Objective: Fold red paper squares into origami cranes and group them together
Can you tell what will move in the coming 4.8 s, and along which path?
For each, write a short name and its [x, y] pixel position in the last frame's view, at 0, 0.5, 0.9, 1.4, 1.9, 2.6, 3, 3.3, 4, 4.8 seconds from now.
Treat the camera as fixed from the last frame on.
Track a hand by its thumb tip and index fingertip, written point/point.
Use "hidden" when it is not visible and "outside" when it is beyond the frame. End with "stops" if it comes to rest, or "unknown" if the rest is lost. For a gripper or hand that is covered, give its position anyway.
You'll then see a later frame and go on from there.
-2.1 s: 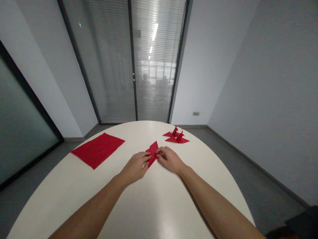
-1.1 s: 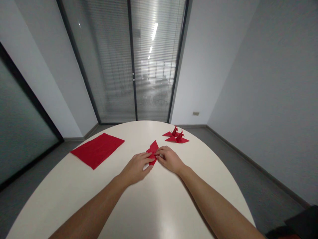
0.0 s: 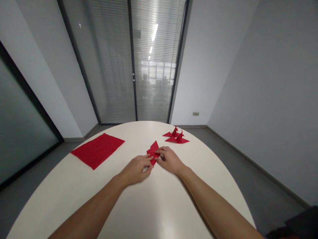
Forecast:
left hand: [151, 168]/[152, 173] [152, 168]/[153, 172] [151, 168]/[154, 169] [151, 168]/[156, 167] [152, 169]/[153, 172] [152, 167]/[157, 160] [151, 164]/[155, 156] [149, 163]/[154, 154] [147, 155]/[147, 145] [146, 156]/[146, 155]
right hand: [156, 158]/[154, 153] [161, 154]/[157, 153] [159, 154]/[157, 153] [159, 154]/[156, 153] [159, 154]/[157, 153] [157, 154]/[155, 153] [158, 156]/[157, 155] [160, 160]/[155, 158] [162, 158]/[158, 157] [162, 152]/[161, 151]

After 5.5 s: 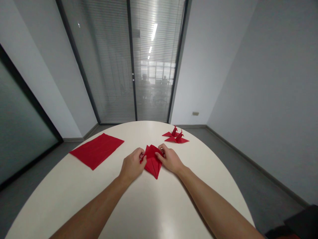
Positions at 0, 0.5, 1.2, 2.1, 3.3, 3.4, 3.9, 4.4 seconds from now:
partly folded red paper crane: [153, 161] [152, 161] [151, 164] [152, 166] [153, 169] [153, 169] [151, 165] [154, 162]
left hand: [143, 156]/[144, 157] [144, 154]/[142, 156] [144, 153]/[142, 151] [146, 154]/[146, 150] [147, 156]/[148, 146] [147, 156]/[148, 147] [143, 154]/[144, 149] [151, 163]/[153, 163]
right hand: [157, 154]/[158, 151] [156, 156]/[158, 155] [153, 157]/[157, 157] [155, 153]/[155, 157] [152, 157]/[155, 155] [153, 158]/[153, 157] [154, 160]/[151, 160] [157, 156]/[154, 156]

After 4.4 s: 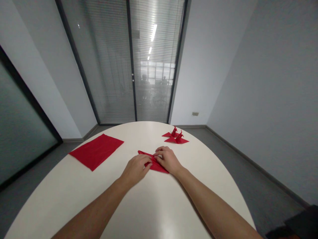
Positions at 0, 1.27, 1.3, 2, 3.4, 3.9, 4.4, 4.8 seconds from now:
partly folded red paper crane: [154, 163] [149, 156] stops
left hand: [151, 164]/[153, 164] [147, 164]/[151, 157] [148, 164]/[151, 157] [147, 162]/[151, 156] [144, 158]/[146, 156] [143, 158]/[146, 158] [145, 160]/[147, 162] [148, 162]/[148, 160]
right hand: [156, 157]/[153, 156] [151, 166]/[150, 152] [151, 166]/[150, 152] [155, 162]/[151, 151] [157, 158]/[152, 157] [157, 159]/[151, 159] [154, 163]/[152, 165] [157, 164]/[150, 165]

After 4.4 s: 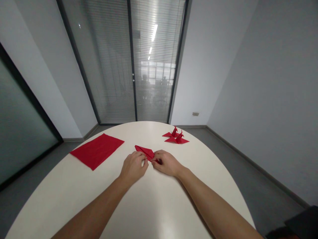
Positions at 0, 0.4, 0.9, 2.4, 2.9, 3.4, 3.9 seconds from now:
left hand: [145, 159]/[147, 161] [149, 162]/[149, 160] [149, 164]/[152, 161] [152, 167]/[157, 159] [152, 166]/[156, 161] [152, 170]/[156, 163] [150, 163]/[154, 161]
right hand: [154, 163]/[152, 165] [158, 163]/[150, 164] [159, 160]/[150, 159] [157, 157]/[153, 152] stops

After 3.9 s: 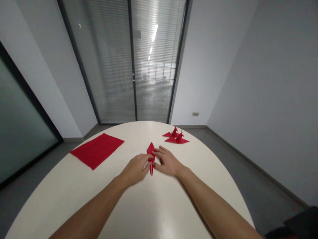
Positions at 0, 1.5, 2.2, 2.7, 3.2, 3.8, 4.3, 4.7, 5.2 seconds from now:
partly folded red paper crane: [151, 157] [154, 160] [152, 158] [151, 159] [151, 159] [146, 149] [149, 150] [151, 152] [151, 157]
left hand: [150, 163]/[154, 160] [146, 160]/[148, 158] [147, 161]/[150, 160] [149, 160]/[150, 159] [147, 159]/[149, 158] [142, 152]/[142, 148] [147, 154]/[146, 150] [147, 154]/[147, 151] [148, 155]/[149, 149]
right hand: [153, 165]/[151, 153] [154, 159]/[150, 155] [152, 163]/[151, 162] [154, 159]/[150, 159] [154, 159]/[151, 159] [158, 148]/[160, 142] [151, 152]/[150, 152] [153, 151]/[157, 147] [154, 152]/[158, 144]

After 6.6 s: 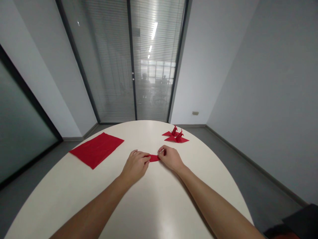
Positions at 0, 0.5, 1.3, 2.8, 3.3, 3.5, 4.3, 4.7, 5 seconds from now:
left hand: [148, 160]/[152, 161] [148, 163]/[153, 157] [149, 164]/[153, 161] [148, 159]/[151, 157] [148, 160]/[152, 159] [148, 160]/[152, 158] [145, 160]/[151, 157] [146, 158]/[150, 156] [146, 157]/[149, 155]
right hand: [161, 154]/[159, 154] [161, 159]/[155, 158] [157, 162]/[156, 161] [156, 157]/[154, 157] [155, 159]/[152, 157] [155, 158]/[153, 157] [155, 157]/[155, 158] [156, 156]/[154, 157] [157, 160]/[152, 154]

